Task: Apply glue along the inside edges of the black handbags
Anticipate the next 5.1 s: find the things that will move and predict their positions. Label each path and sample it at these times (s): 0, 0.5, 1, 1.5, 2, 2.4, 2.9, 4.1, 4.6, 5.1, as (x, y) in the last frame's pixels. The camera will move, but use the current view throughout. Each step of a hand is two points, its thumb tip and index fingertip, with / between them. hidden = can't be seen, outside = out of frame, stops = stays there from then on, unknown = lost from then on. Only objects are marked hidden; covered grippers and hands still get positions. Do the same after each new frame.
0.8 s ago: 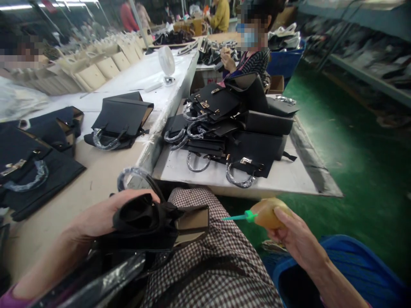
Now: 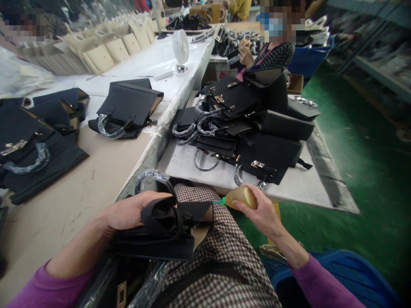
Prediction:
black handbag with plastic-wrapped handles: (167, 231) (167, 234) (168, 240) (169, 247) (166, 254) (164, 273) (167, 276) (168, 274) stops
yellow glue bottle with green nozzle: (240, 198) (242, 207) (246, 210) (243, 207) (256, 213) (262, 233) (252, 230) (262, 271) (270, 270) (264, 269)
left hand: (173, 216)/(169, 220) (173, 220)/(170, 221) (174, 228)/(170, 229) (175, 238)/(174, 237) (170, 251)/(171, 246) (163, 269)/(161, 264) (168, 277)/(171, 271) (170, 273)/(172, 269) (173, 272)/(173, 266) (169, 269)/(173, 268)
right hand: (235, 200)/(241, 188) (237, 208)/(238, 195) (243, 207)/(244, 200) (236, 209)/(243, 194) (256, 205)/(253, 208) (260, 231)/(261, 219) (245, 231)/(249, 215) (259, 264)/(252, 249) (267, 263)/(259, 249) (259, 262)/(255, 242)

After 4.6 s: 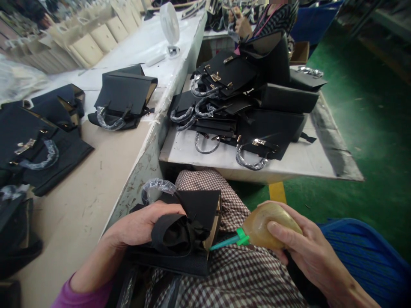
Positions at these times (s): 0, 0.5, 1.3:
yellow glue bottle with green nozzle: (270, 227) (265, 228) (257, 216)
right hand: (267, 219)/(260, 212) (260, 220)/(257, 208) (255, 213)/(256, 203)

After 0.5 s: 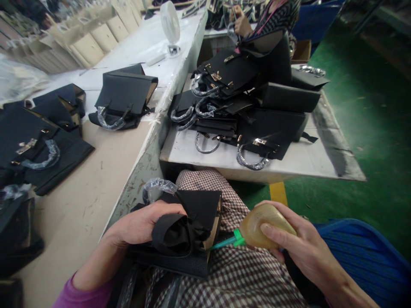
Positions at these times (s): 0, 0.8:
yellow glue bottle with green nozzle: (265, 228) (258, 216)
right hand: (260, 220)/(257, 208) (256, 213)/(257, 203)

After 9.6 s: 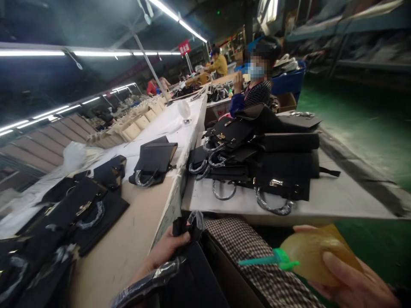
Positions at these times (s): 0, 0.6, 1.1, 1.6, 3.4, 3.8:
yellow glue bottle with green nozzle: hidden (275, 254) (269, 270) (264, 261) (275, 275) (281, 268)
left hand: (192, 232)/(192, 232) (189, 233)/(189, 234) (188, 234)/(188, 237) (188, 233)/(187, 236) (195, 234)/(194, 232) (200, 233)/(199, 229)

